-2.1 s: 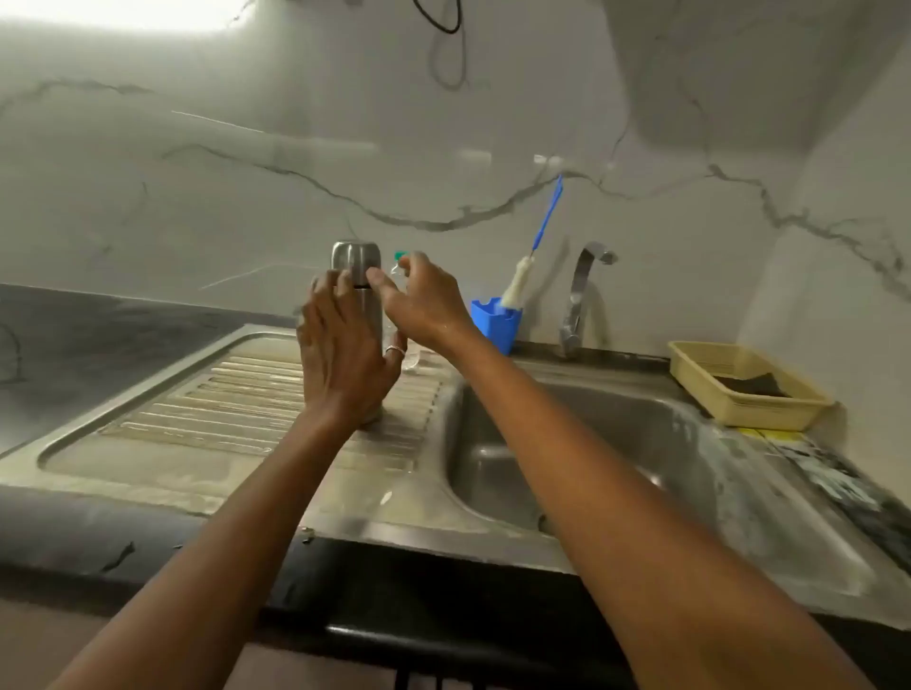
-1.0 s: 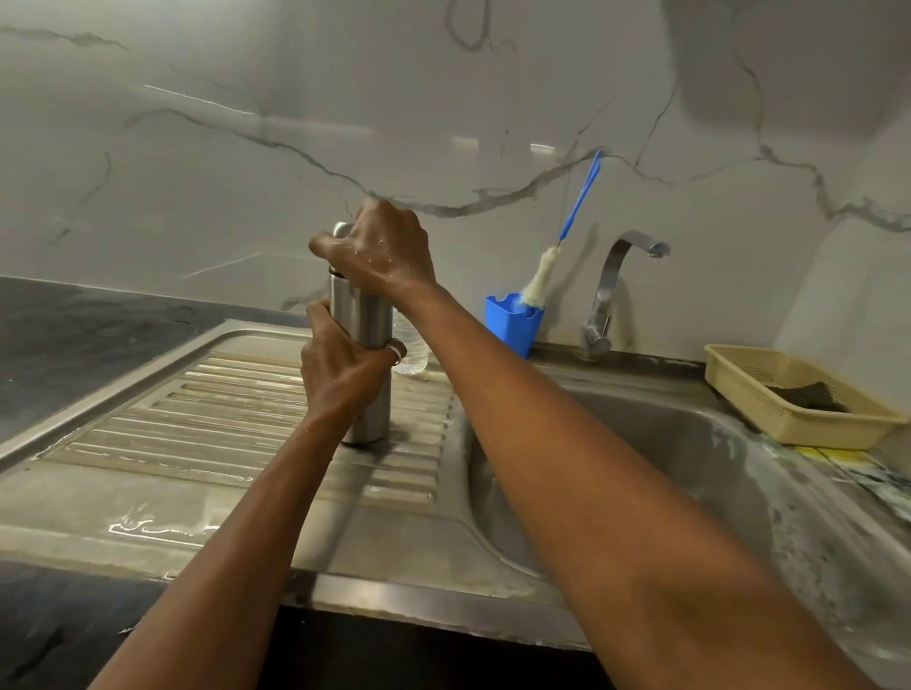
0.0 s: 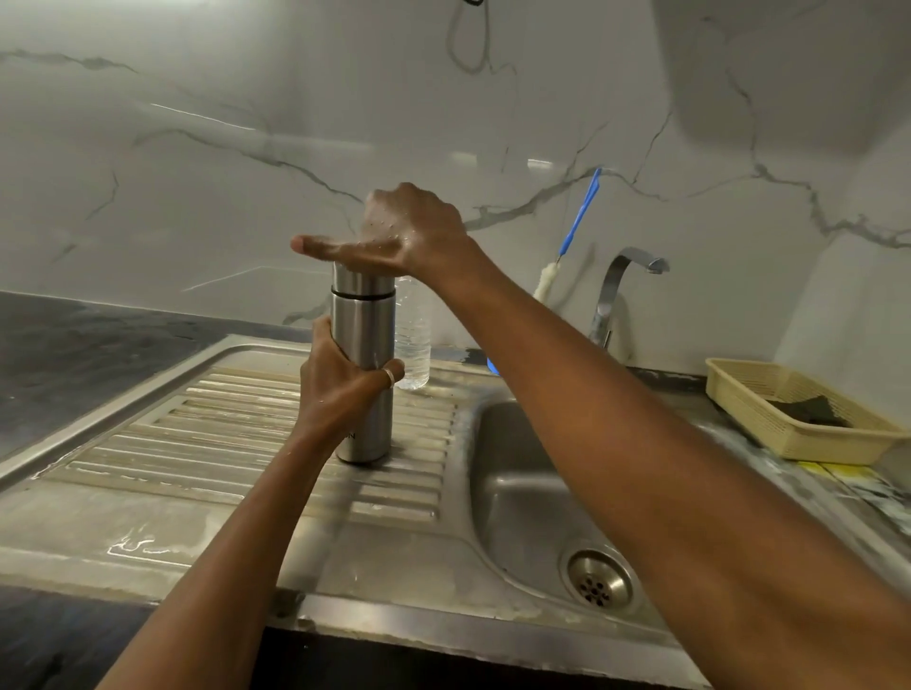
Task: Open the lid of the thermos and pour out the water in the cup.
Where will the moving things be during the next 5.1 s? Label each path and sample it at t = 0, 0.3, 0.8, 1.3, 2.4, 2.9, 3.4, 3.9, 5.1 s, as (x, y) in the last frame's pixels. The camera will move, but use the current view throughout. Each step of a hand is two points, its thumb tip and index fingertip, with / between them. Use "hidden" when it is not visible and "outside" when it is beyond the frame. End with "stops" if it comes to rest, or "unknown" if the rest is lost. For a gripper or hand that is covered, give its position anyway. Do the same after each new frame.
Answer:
stainless steel thermos body: (363, 377) (364, 378) (364, 377) (365, 377) (341, 365) (311, 358) (303, 360) (316, 363) (317, 360)
steel thermos cup lid: (363, 272) (362, 272) (361, 268) (362, 268) (352, 261) (391, 301) (385, 430) stops
black thermos stopper: hidden hidden hidden hidden hidden (306, 248) (301, 250) (318, 257) (326, 252)
left hand: (402, 362)/(355, 321) (403, 361)/(353, 318) (405, 361)/(352, 320) (405, 360)/(352, 318) (382, 354)/(327, 307) (349, 347)/(289, 306) (343, 348)/(282, 306) (353, 354)/(297, 311) (358, 355)/(301, 308)
right hand: (308, 238)/(383, 245) (334, 260)/(365, 266) (312, 251)/(368, 250) (311, 250)/(374, 249) (316, 247)/(360, 248) (370, 291)/(382, 287) (375, 434)/(393, 391) (354, 261)/(369, 289) (301, 220)/(361, 247)

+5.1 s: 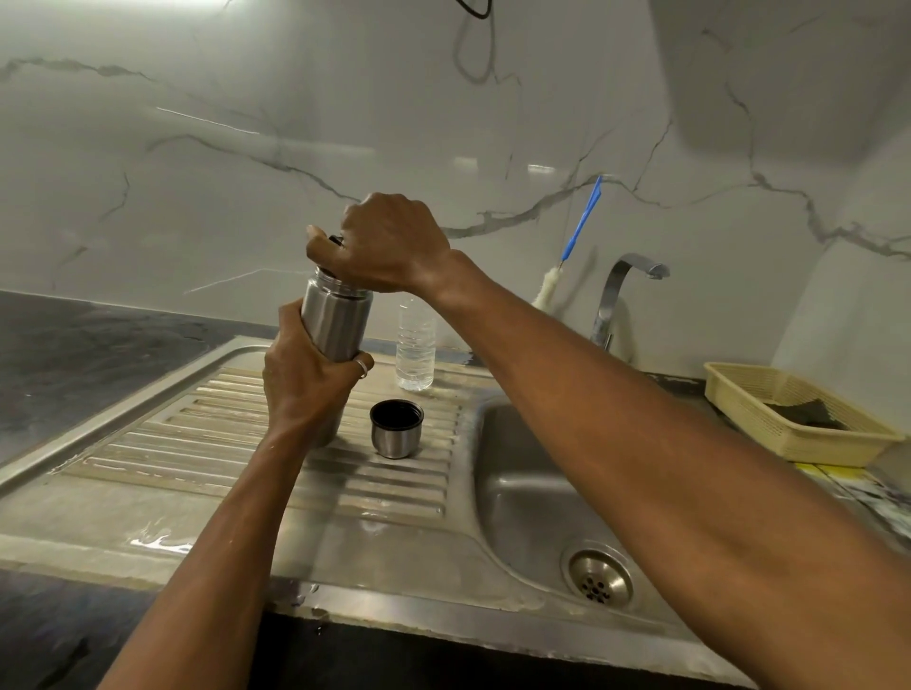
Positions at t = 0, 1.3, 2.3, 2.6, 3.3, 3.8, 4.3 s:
black thermos stopper: (339, 256) (367, 255) (379, 277) (375, 279) (378, 277) (387, 282) (401, 254)
left hand: (367, 355)/(313, 309) (377, 358)/(326, 305) (378, 365)/(328, 311) (374, 366)/(325, 311) (376, 367)/(326, 312) (376, 371)/(330, 312) (358, 362)/(304, 311)
right hand: (315, 225)/(373, 251) (327, 237)/(400, 265) (337, 241)/(397, 267) (351, 255)/(380, 270) (349, 259)/(386, 266) (343, 262)/(391, 269) (390, 265)/(389, 240)

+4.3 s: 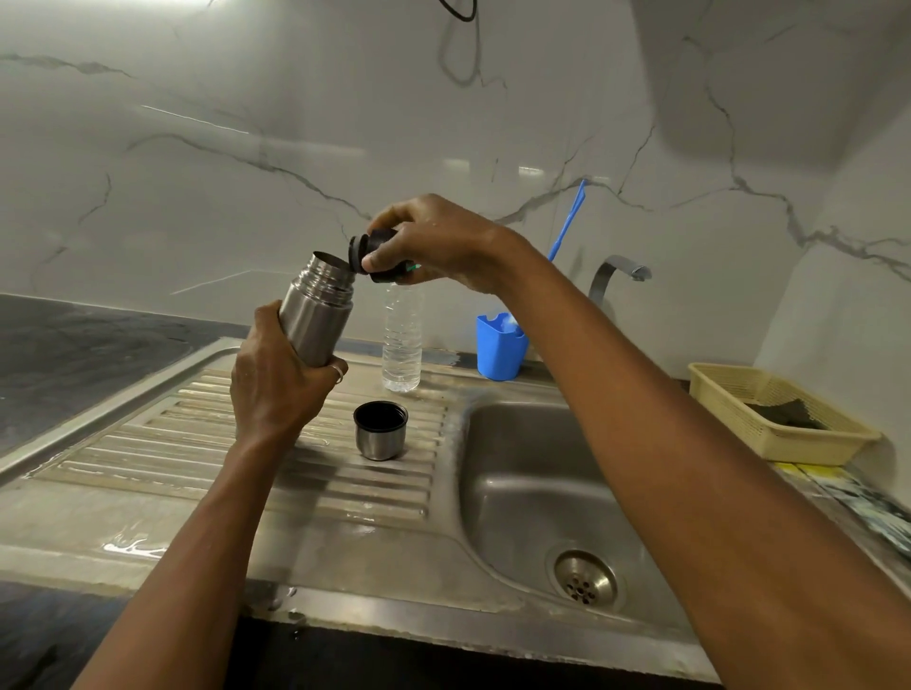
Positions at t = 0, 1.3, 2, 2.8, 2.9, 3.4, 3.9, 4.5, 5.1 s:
stainless steel thermos body: (299, 349) (261, 341) (392, 271) (540, 412) (540, 415) (515, 409) (503, 393) (522, 382) (538, 389)
black thermos stopper: (382, 256) (315, 424) (326, 421) stops
left hand: (341, 364)/(286, 313) (304, 345)/(237, 306) (433, 288)/(379, 227) (550, 447)/(565, 385) (548, 450)/(567, 389) (525, 437)/(555, 391) (517, 418)/(546, 392) (523, 411)/(558, 393) (537, 410)/(577, 405)
right hand: (370, 267)/(370, 242) (298, 433)/(324, 413) (488, 331)/(503, 357) (670, 427)/(660, 439) (668, 432)/(658, 442) (675, 440)/(661, 439) (661, 435)/(653, 436) (648, 437)/(655, 457) (644, 440)/(647, 452)

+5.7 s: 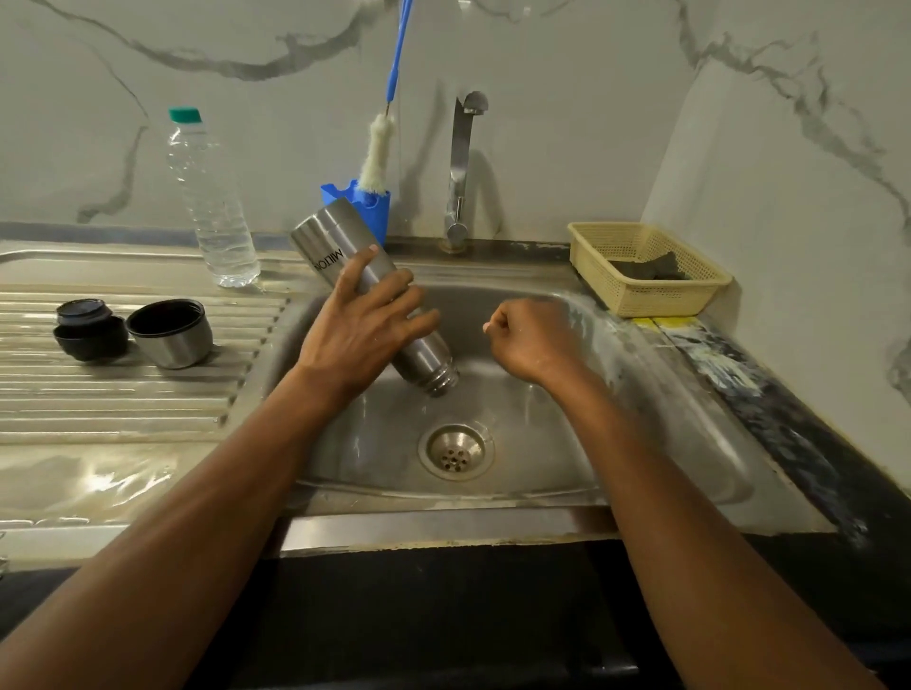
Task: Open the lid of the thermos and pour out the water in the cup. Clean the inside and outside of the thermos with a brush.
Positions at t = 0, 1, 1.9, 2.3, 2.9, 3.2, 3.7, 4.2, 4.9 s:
stainless steel thermos body: (376, 297) (362, 285) (364, 300) (362, 312) stops
blue and white bottle brush: (382, 127) (382, 127) (382, 127) (384, 126) (384, 55) (393, 55) (400, 41) (409, 58) (551, 118)
left hand: (375, 322)/(419, 307) (374, 314)/(384, 244) (400, 308)/(352, 270) (394, 313)/(351, 283) (391, 313)/(348, 284) (390, 313)/(347, 283) (394, 314)/(350, 284) (392, 313)/(347, 283) (403, 328)/(365, 288)
right hand: (490, 325)/(499, 348) (515, 316)/(498, 308) (409, 166)/(407, 188) (356, 139)/(386, 156) (376, 82)/(381, 98) (385, 79)/(389, 97) (376, 59)/(391, 80) (383, 71)/(391, 94) (511, 131)/(503, 152)

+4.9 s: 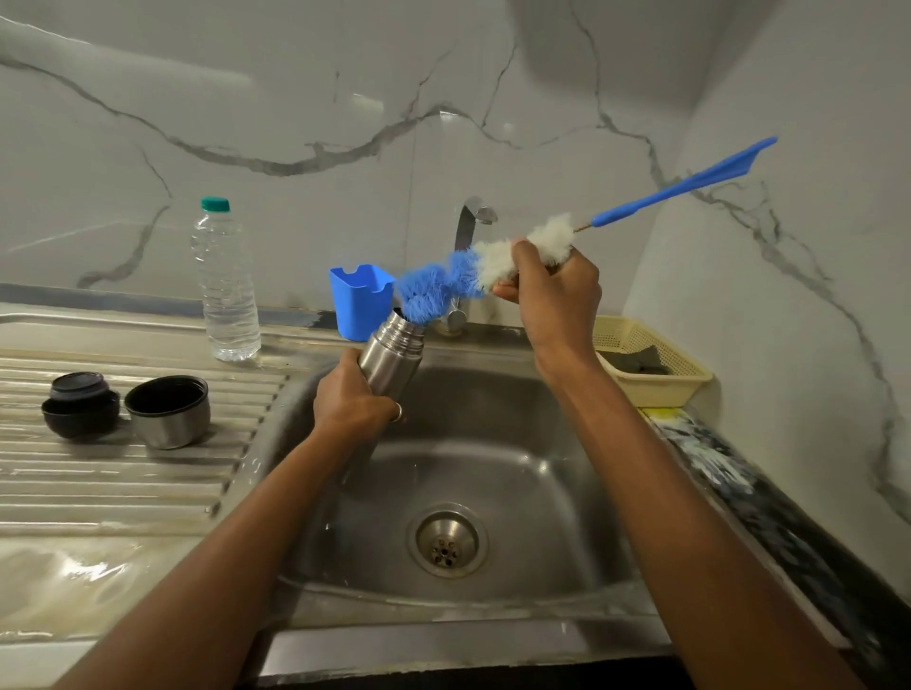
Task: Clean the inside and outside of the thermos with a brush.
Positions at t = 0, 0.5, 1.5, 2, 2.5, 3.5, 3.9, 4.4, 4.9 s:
stainless steel thermos body: (367, 396) (371, 397) (389, 409) (385, 415) (387, 414) (394, 420) (390, 415) (406, 420) (407, 415)
blue and white bottle brush: (557, 236) (567, 246) (508, 306) (494, 328) (483, 334) (483, 339) (473, 346) (451, 365) (461, 366)
left hand: (405, 412)/(370, 370) (403, 424)/(387, 367) (416, 436)/(405, 380) (409, 445)/(400, 386) (409, 446)/(402, 388) (417, 449)/(409, 385) (410, 447)/(401, 386) (427, 441)/(414, 386) (429, 444)/(416, 387)
right hand: (522, 245)/(514, 261) (538, 259)/(535, 277) (482, 319)/(490, 342) (467, 342)/(470, 368) (452, 345)/(456, 357) (542, 268)/(531, 285) (539, 283)/(522, 295) (477, 325)/(472, 315) (492, 321)/(493, 321)

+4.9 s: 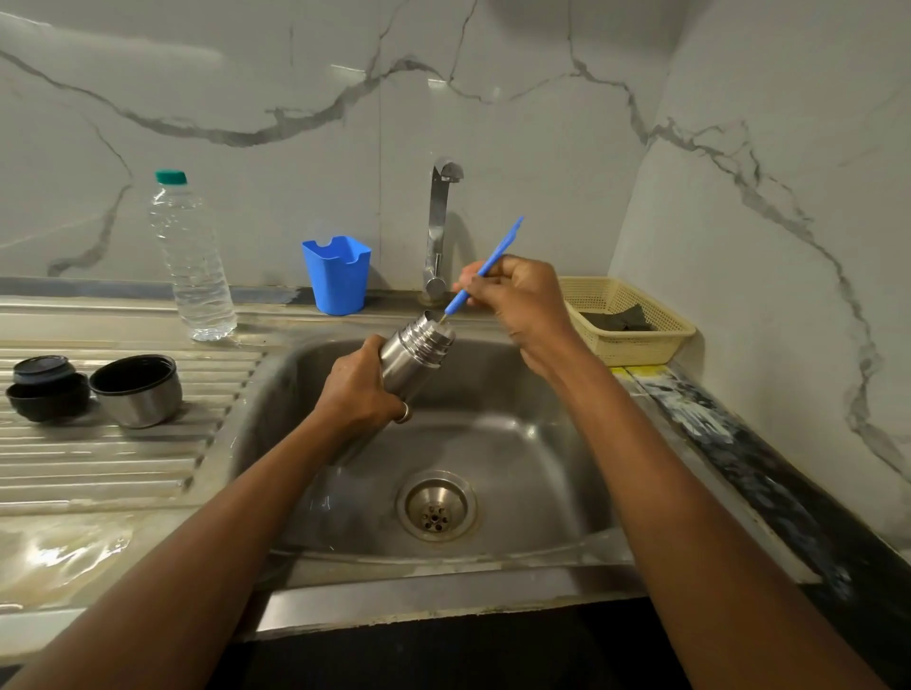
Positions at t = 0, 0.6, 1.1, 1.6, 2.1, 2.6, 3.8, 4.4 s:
stainless steel thermos body: (384, 384) (394, 385) (396, 384) (392, 388) (395, 392) (402, 409) (377, 362) (360, 350)
blue and white bottle brush: (433, 330) (463, 308) (474, 306) (440, 341) (460, 315) (462, 328) (475, 299) (447, 321)
left hand: (408, 411)/(393, 355) (416, 413)/(400, 352) (421, 414)/(405, 352) (413, 418)/(401, 355) (414, 411)/(396, 351) (425, 413)/(428, 372) (412, 391)/(399, 322) (383, 381)/(387, 317)
right hand: (462, 283)/(463, 282) (509, 241)/(506, 248) (519, 242)/(524, 249) (475, 291)/(471, 294) (502, 254)/(496, 259) (494, 271)/(488, 276) (538, 246)/(524, 257) (495, 291)/(488, 301)

